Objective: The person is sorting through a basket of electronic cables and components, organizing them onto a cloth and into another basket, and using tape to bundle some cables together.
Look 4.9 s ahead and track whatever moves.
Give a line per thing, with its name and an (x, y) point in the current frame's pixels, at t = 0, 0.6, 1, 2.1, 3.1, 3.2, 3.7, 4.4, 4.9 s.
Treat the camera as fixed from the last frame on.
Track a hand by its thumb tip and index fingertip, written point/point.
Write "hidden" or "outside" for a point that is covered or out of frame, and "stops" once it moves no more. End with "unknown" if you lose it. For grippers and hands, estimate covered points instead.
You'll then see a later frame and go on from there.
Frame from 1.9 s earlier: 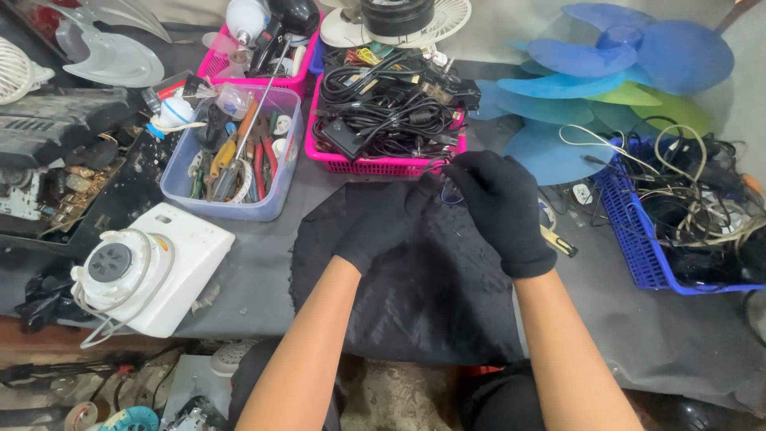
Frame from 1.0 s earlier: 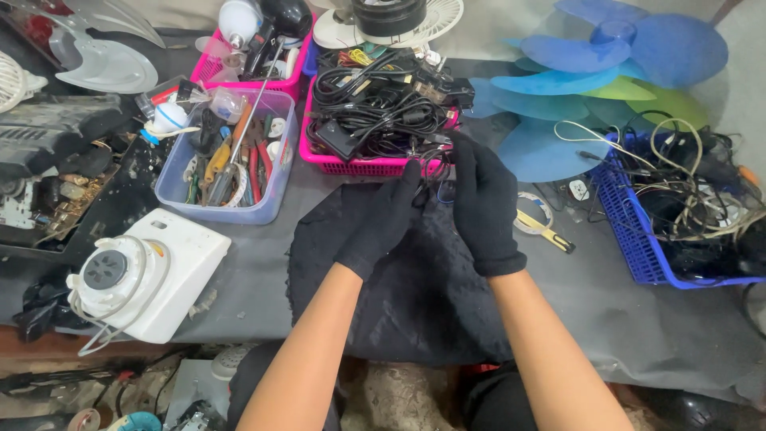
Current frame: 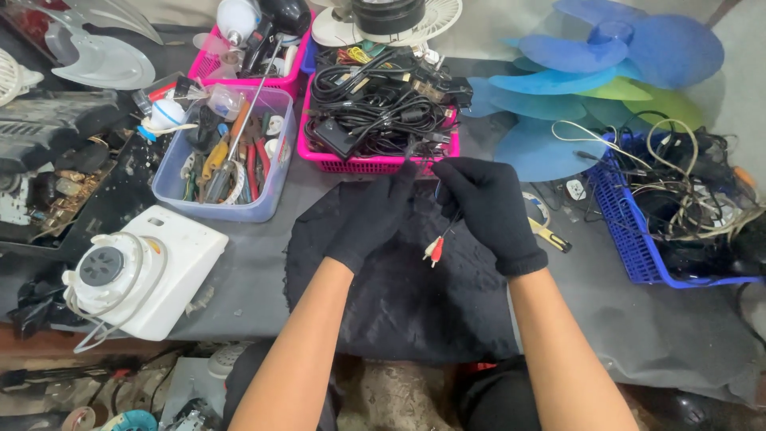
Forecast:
black audio cable with red and white plugs: (426, 177) (421, 184) (430, 189) (431, 197) (433, 180) (433, 189) (442, 197) (447, 193) (454, 187)
left hand: (420, 172)/(410, 200) (456, 199)/(441, 203) (441, 201)/(435, 204) (456, 199)/(425, 234) (444, 208)/(430, 221) (442, 207)/(428, 220) (437, 200)/(428, 217) (434, 186)/(431, 209) (456, 176)/(453, 202)
right hand: (436, 165)/(432, 185) (444, 148)/(445, 160) (421, 183)/(432, 140) (441, 180)/(430, 163) (416, 163)/(425, 141) (431, 158)/(425, 143) (438, 147)/(424, 168) (453, 133)/(448, 165) (449, 148)/(444, 141)

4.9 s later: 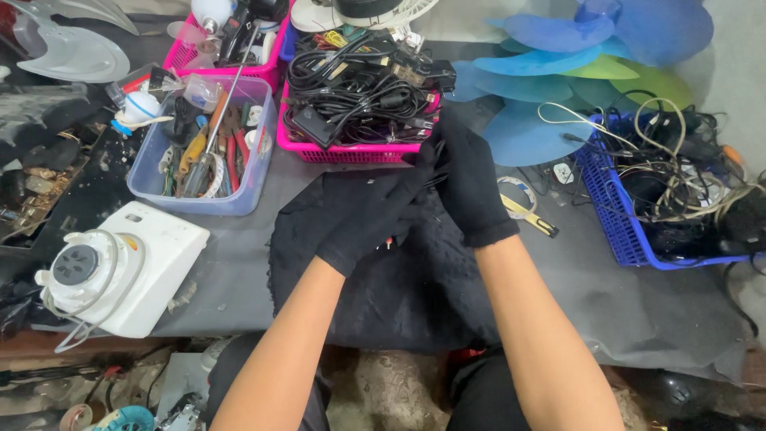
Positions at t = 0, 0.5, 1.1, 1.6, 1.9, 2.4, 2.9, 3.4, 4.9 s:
black audio cable with red and white plugs: (432, 177) (437, 180) (434, 177) (438, 177) (434, 176) (404, 162) (368, 148) (361, 146) (372, 152)
roll of clear tape: (516, 198) (516, 198) (516, 198) (519, 195) (515, 188) (485, 165) (426, 168) (403, 168) (398, 187)
left hand: (432, 166)/(432, 193) (443, 176)/(438, 193) (455, 179)/(443, 187) (453, 182)/(440, 184) (448, 181)/(437, 179) (433, 157)/(414, 150) (398, 149)/(400, 158) (395, 156)/(382, 149) (393, 166)/(386, 175)
right hand: (425, 137)/(420, 129) (439, 160)/(439, 163) (491, 182)/(497, 167) (495, 218)/(506, 200) (500, 204)/(506, 198) (492, 159)/(493, 155) (455, 160)/(451, 158) (432, 177)/(438, 167) (403, 186)/(403, 183)

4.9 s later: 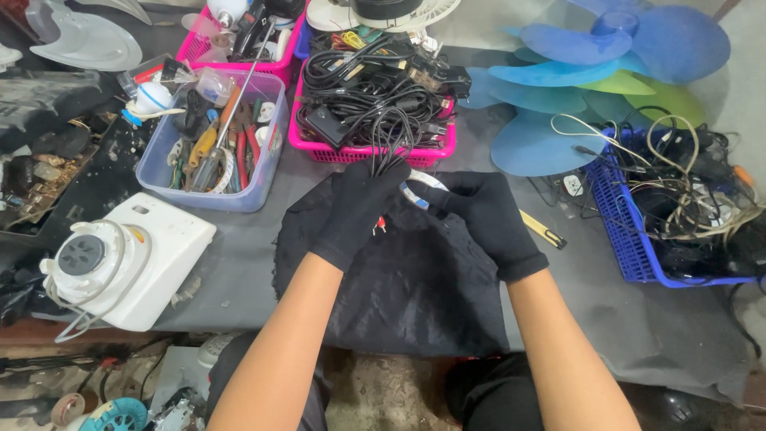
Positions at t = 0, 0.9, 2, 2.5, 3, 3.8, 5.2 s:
black audio cable with red and white plugs: (387, 152) (377, 147) (377, 146) (374, 147) (380, 162) (414, 187) (423, 169)
roll of clear tape: (425, 190) (416, 208) (432, 197) (436, 197) (451, 198) (431, 224) (423, 213)
left hand: (408, 167)/(399, 175) (406, 160)/(400, 167) (403, 162)/(399, 167) (395, 162)/(392, 161) (393, 174)/(386, 164) (400, 171)/(389, 185) (420, 186)/(412, 190)
right hand: (418, 187)/(417, 185) (416, 184)/(411, 192) (425, 189)/(428, 172) (425, 187)/(433, 178) (442, 193)/(447, 183) (426, 193)/(430, 193) (435, 181)/(421, 199)

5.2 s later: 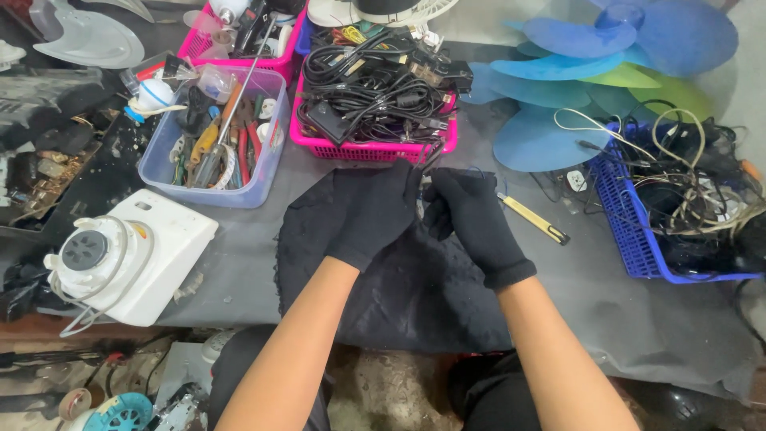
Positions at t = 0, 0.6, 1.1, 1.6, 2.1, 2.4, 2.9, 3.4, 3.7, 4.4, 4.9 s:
black audio cable with red and white plugs: (423, 164) (427, 162) (425, 168) (439, 167) (456, 199) (458, 199) (430, 182) (436, 173) (435, 166) (425, 168) (435, 179)
roll of clear tape: (423, 208) (429, 199) (429, 204) (426, 197) (437, 174) (439, 163) (434, 151) (443, 151) (448, 154) (441, 199) (425, 179)
left hand: (420, 181)/(412, 185) (422, 171)/(416, 168) (415, 162)/(417, 160) (421, 169)/(426, 161) (434, 206)/(443, 195) (447, 199)/(441, 209) (435, 183)/(429, 179) (409, 161)/(418, 173) (402, 164)/(413, 167) (405, 164)/(416, 169) (423, 188)/(427, 177)
right hand: (435, 176)/(421, 194) (422, 185)/(416, 194) (419, 209)/(415, 190) (427, 200)/(417, 185) (444, 191)/(436, 170) (436, 158)/(433, 157) (428, 158)/(433, 162) (450, 150)/(445, 162) (459, 151)/(452, 166) (457, 170)/(426, 198) (429, 198)/(427, 191)

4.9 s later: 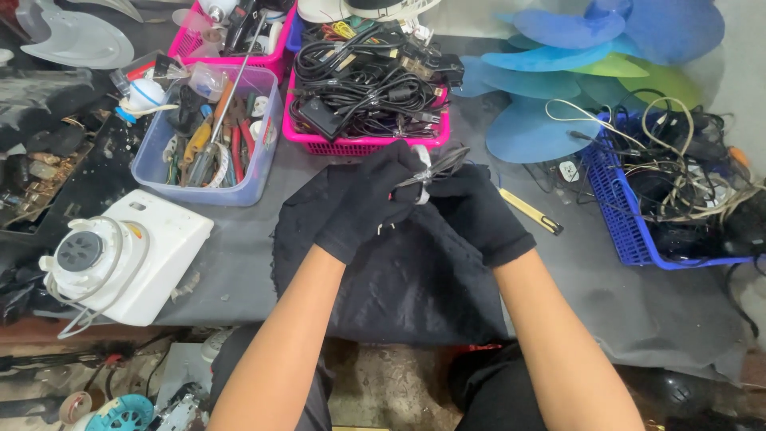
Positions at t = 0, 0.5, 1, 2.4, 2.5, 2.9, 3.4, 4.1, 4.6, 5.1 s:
black audio cable with red and white plugs: (430, 174) (453, 208) (434, 191) (412, 165) (411, 164) (436, 186) (430, 193) (413, 158) (419, 165) (421, 169)
roll of clear tape: (420, 174) (442, 173) (444, 153) (416, 204) (415, 199) (428, 173) (437, 148) (422, 203) (406, 155) (413, 145)
left hand: (418, 182)/(421, 172) (440, 202)/(435, 199) (423, 194)/(421, 180) (399, 162)/(407, 156) (401, 165)/(406, 157) (422, 181)/(423, 176) (417, 194)/(412, 192) (391, 159)/(401, 150) (402, 161)/(398, 153) (404, 178)/(397, 176)
right hand: (424, 192)/(422, 185) (443, 181)/(443, 180) (444, 155)/(441, 168) (414, 207)/(410, 205) (409, 210)/(407, 202) (438, 151)/(428, 159) (423, 173)/(426, 173) (421, 163)/(416, 217) (408, 192)/(407, 186) (411, 181)/(409, 183)

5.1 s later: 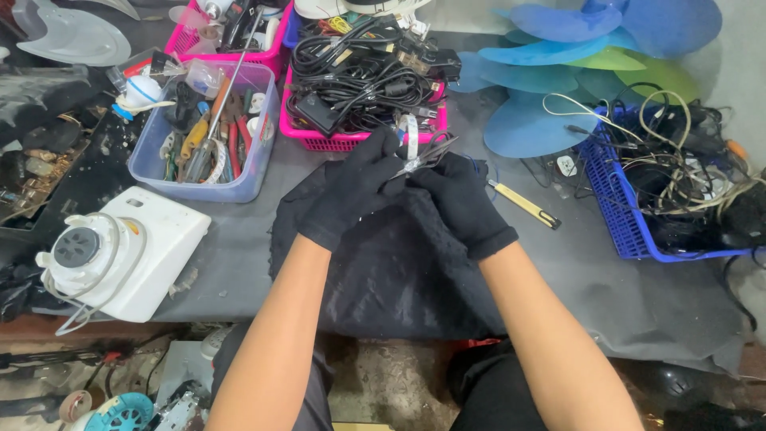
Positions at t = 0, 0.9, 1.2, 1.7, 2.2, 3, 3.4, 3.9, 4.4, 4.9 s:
black audio cable with red and white plugs: (416, 162) (404, 171) (399, 160) (430, 152) (441, 159) (440, 147) (437, 145) (432, 134) (422, 128) (428, 136)
roll of clear tape: (408, 138) (417, 154) (423, 174) (445, 196) (451, 192) (452, 186) (446, 181) (445, 170) (431, 165) (427, 178)
yellow utility knife: (524, 205) (524, 205) (524, 205) (524, 205) (524, 205) (524, 205) (506, 191) (521, 185) (475, 167) (454, 165)
left hand: (400, 172)/(393, 169) (401, 161)/(395, 154) (392, 151)/(403, 143) (424, 152)/(421, 144) (438, 171)/(437, 159) (439, 162)/(439, 154) (440, 164)/(437, 153) (433, 149)/(431, 136) (416, 141)/(416, 118) (415, 143)/(422, 124)
right hand: (407, 174)/(405, 176) (420, 153)/(413, 167) (421, 180)/(412, 179) (428, 181)/(426, 172) (441, 166)/(432, 180) (452, 154)/(445, 159) (509, 197)/(516, 186) (520, 193)/(526, 182) (459, 145)/(457, 164) (420, 147)/(430, 173)

